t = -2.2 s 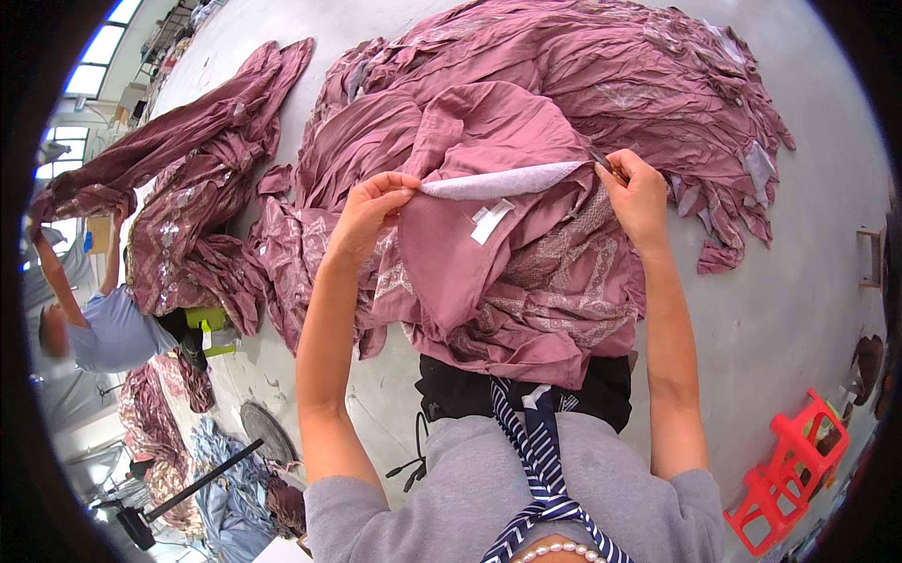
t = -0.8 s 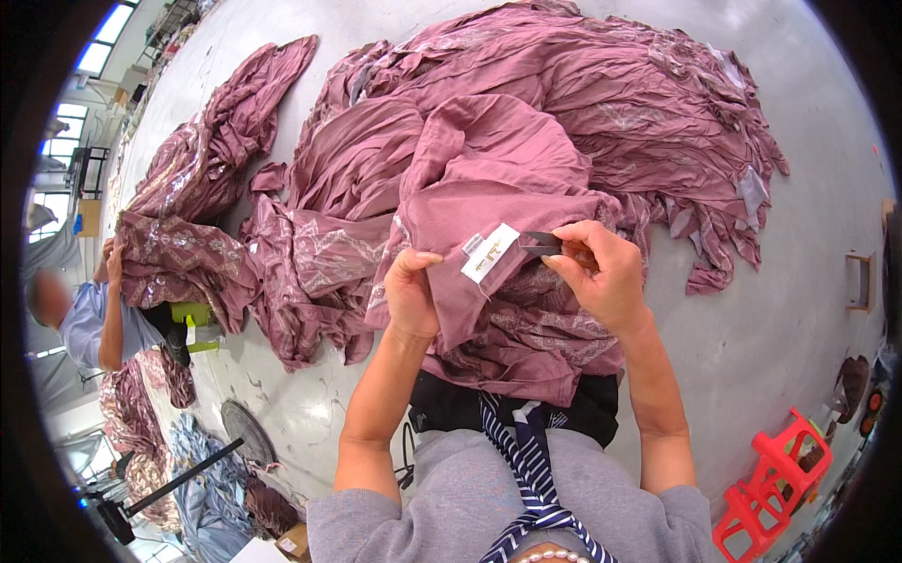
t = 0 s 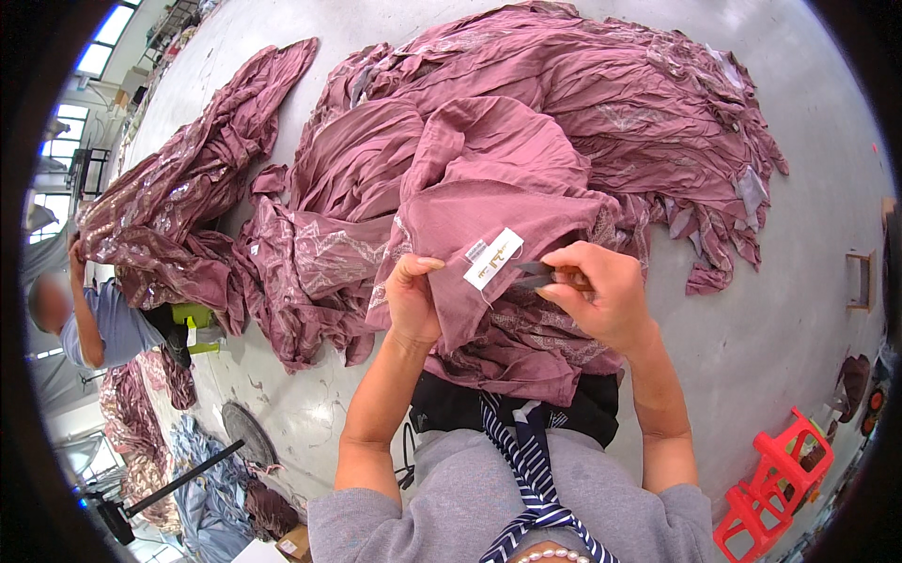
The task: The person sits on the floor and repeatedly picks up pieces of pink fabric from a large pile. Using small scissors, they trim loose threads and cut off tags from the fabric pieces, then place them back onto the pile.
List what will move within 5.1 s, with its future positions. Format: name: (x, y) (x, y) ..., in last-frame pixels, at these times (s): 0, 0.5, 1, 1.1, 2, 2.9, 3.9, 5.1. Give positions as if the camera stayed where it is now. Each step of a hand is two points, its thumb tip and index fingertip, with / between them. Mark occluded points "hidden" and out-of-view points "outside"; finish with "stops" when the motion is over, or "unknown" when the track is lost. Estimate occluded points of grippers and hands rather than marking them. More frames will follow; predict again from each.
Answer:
pink embroidered garment: (493, 253) (494, 238) (501, 234) (503, 250) (497, 248) (496, 251) (485, 255) (494, 257)
small black thread scissors: (540, 274) (559, 250) (547, 247) (552, 247) (547, 252) (546, 253) (529, 273) (666, 213)
left hand: (425, 266)/(476, 228) (424, 267)/(453, 241) (422, 260)/(448, 233) (419, 265)/(454, 233) (428, 275)/(471, 225) (434, 265)/(460, 250) (436, 252)/(454, 247) (428, 211)/(447, 205)
right hand: (549, 282)/(561, 255) (551, 264)/(571, 243) (545, 258)/(564, 239) (547, 260)/(567, 240) (542, 268)/(566, 247) (544, 269)/(562, 243) (532, 292)/(548, 259) (657, 222)/(664, 199)

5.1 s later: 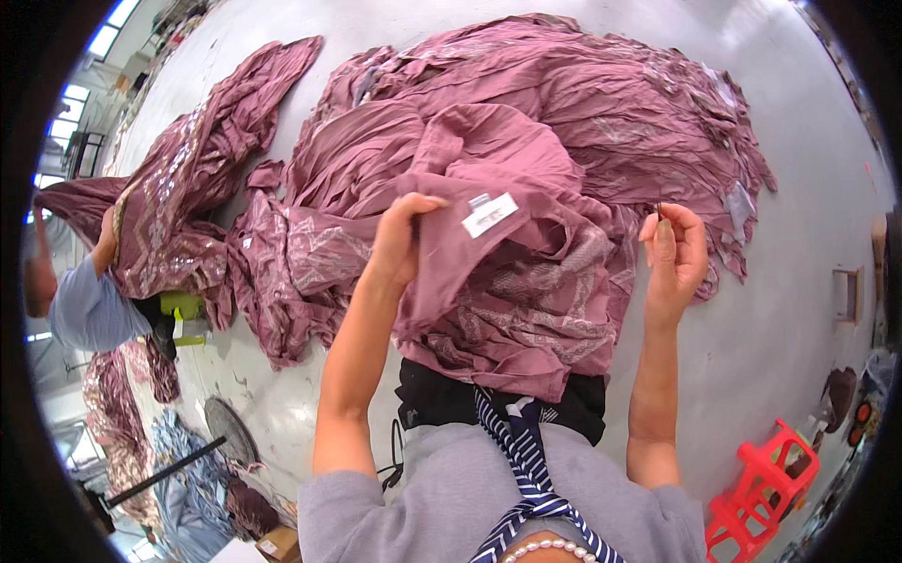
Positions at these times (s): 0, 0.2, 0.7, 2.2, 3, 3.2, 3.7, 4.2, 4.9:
pink embroidered garment: (493, 253) (499, 243) (517, 215) (521, 253) (516, 236) (509, 237) (513, 238) (519, 227) (515, 234)
small black thread scissors: (660, 218) (609, 243) (479, 304) (624, 359) (602, 292) (601, 295) (590, 283) (596, 287) (661, 308)
left hand: (433, 205)/(452, 201) (417, 219)/(433, 202) (463, 284)/(467, 239) (563, 331)/(580, 315) (566, 307)/(561, 298) (555, 301)/(553, 294) (555, 300)/(550, 291) (547, 284)/(539, 273) (508, 244)/(502, 214)
right hand: (651, 226)/(658, 206) (574, 249)/(602, 191) (504, 290)/(510, 245) (606, 348)/(609, 342) (585, 288)/(601, 276) (601, 281)/(614, 267) (591, 292)/(603, 279) (577, 290)/(584, 274) (635, 289)/(644, 290)

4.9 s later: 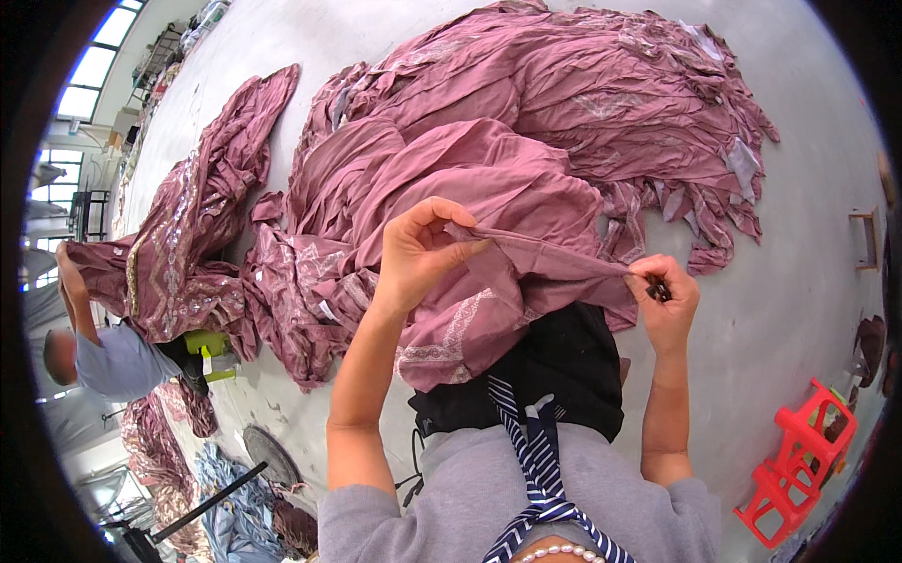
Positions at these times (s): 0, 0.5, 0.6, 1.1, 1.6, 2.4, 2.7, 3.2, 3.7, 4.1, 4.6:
pink embroidered garment: (486, 239) (483, 242) (483, 243) (471, 227) (474, 231) (476, 236) (476, 232) (471, 227) (470, 224) (470, 240) (488, 220)
small black thread scissors: (657, 289) (597, 346) (593, 288) (530, 258) (554, 244) (582, 234) (580, 228) (542, 253) (534, 259) (658, 188) (613, 219)
left hand: (481, 251)/(468, 222) (459, 240)/(457, 235) (474, 246)/(469, 241) (505, 273)/(498, 263) (470, 250)/(473, 248) (461, 260)/(468, 267) (470, 251)/(475, 257) (481, 252)/(483, 255) (483, 256)/(490, 255) (338, 253)/(341, 252) (506, 287)/(519, 258)
right hand: (626, 273)/(636, 272) (562, 346)/(577, 315) (540, 297)/(553, 260) (524, 268)/(521, 252) (537, 246)/(551, 263) (552, 235)/(571, 263) (555, 232)/(572, 217) (539, 272)/(561, 247) (531, 277)/(555, 250) (659, 191)/(653, 186) (597, 218)/(590, 221)

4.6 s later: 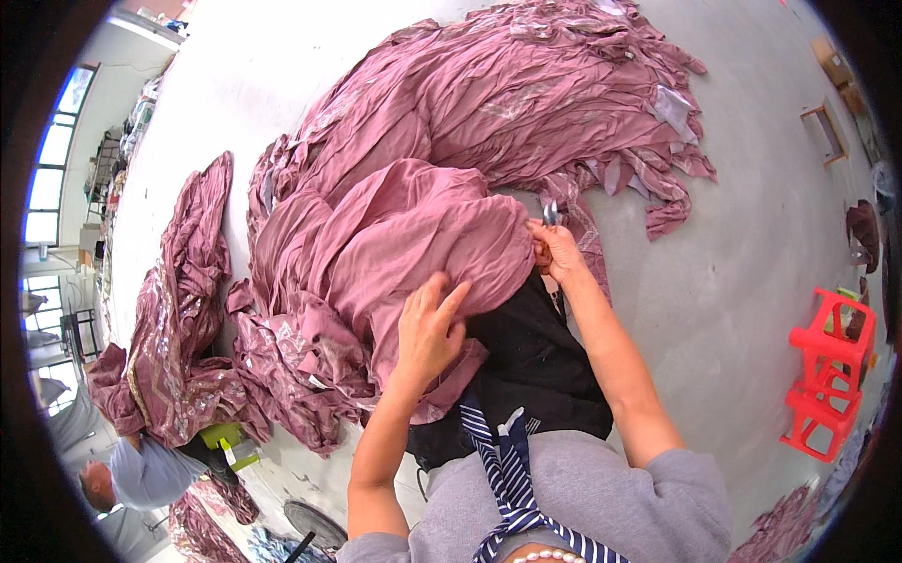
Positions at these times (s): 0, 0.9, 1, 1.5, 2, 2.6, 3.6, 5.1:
pink embroidered garment: (423, 260) (436, 283) (443, 281) (423, 289) (434, 290) (258, 367) (342, 327) (384, 299)
small black thread scissors: (550, 217) (571, 221) (580, 215) (526, 175) (550, 168) (427, 243) (564, 332) (507, 248)
left hand: (454, 320)/(456, 290) (428, 327)/(425, 306) (362, 279)/(346, 266) (485, 398)/(481, 385) (452, 393)/(432, 349) (159, 408)/(149, 383) (247, 309)/(250, 290) (435, 306)/(443, 269)
right hand: (532, 221)/(528, 226) (548, 235)/(545, 229) (561, 226)/(557, 217) (507, 197)/(504, 185) (522, 182)/(519, 173) (405, 263)/(397, 263) (530, 359)/(522, 333) (492, 256)/(482, 269)

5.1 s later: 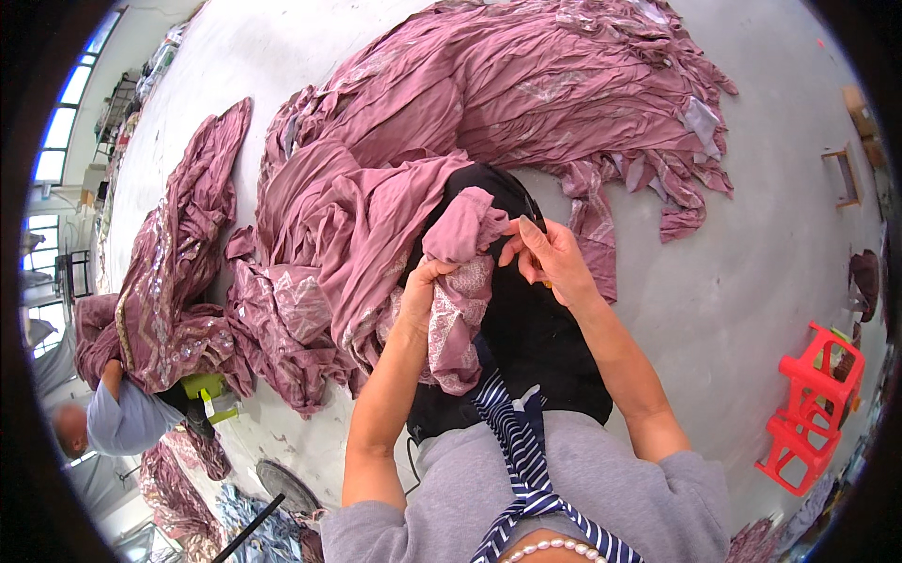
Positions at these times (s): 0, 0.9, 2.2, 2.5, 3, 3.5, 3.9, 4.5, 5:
pink embroidered garment: (402, 253) (403, 262) (388, 254) (385, 244) (398, 258) (372, 266) (373, 263) (373, 267) (368, 271)
small black thread scissors: (536, 218) (592, 186) (494, 211) (497, 217) (520, 185) (501, 197) (483, 204) (507, 175) (485, 191)
left hand: (452, 267)/(464, 232) (459, 231)/(462, 185) (453, 235)/(450, 208) (445, 235)/(432, 230) (449, 242)/(456, 232) (422, 219)/(447, 202) (430, 226)/(453, 209) (425, 229)/(440, 226) (409, 251)/(420, 257)
right hand: (521, 222)/(506, 236) (550, 203)/(544, 205) (470, 218)/(471, 200) (469, 223)/(474, 209) (489, 194)/(493, 181) (498, 212)/(510, 185) (480, 219)/(492, 193) (474, 219)/(461, 180) (445, 245)/(428, 204)

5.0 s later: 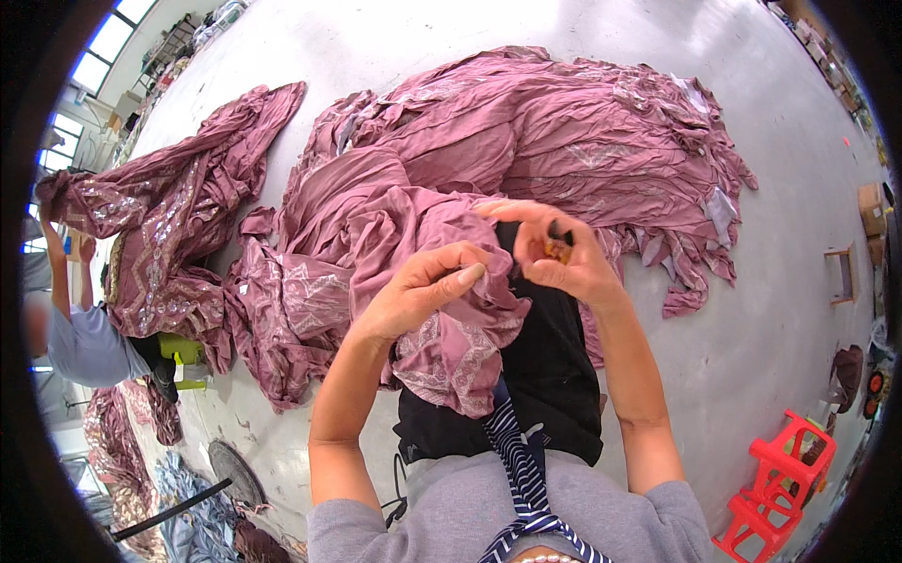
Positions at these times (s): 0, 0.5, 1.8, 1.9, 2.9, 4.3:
pink embroidered garment: (430, 281) (423, 268) (429, 278) (431, 277) (474, 248) (593, 225)
small black thread scissors: (560, 238) (569, 250) (554, 259) (549, 263) (603, 255) (586, 284)
left hand: (476, 273)/(481, 281) (474, 275)/(463, 266) (493, 269)/(473, 267) (495, 268)/(474, 266) (427, 332)/(412, 285) (405, 197)/(406, 181)
right hand: (513, 275)/(506, 236) (529, 255)/(532, 242) (548, 272)/(562, 249) (547, 277)/(561, 252) (594, 255)/(604, 249) (577, 277)/(561, 274)

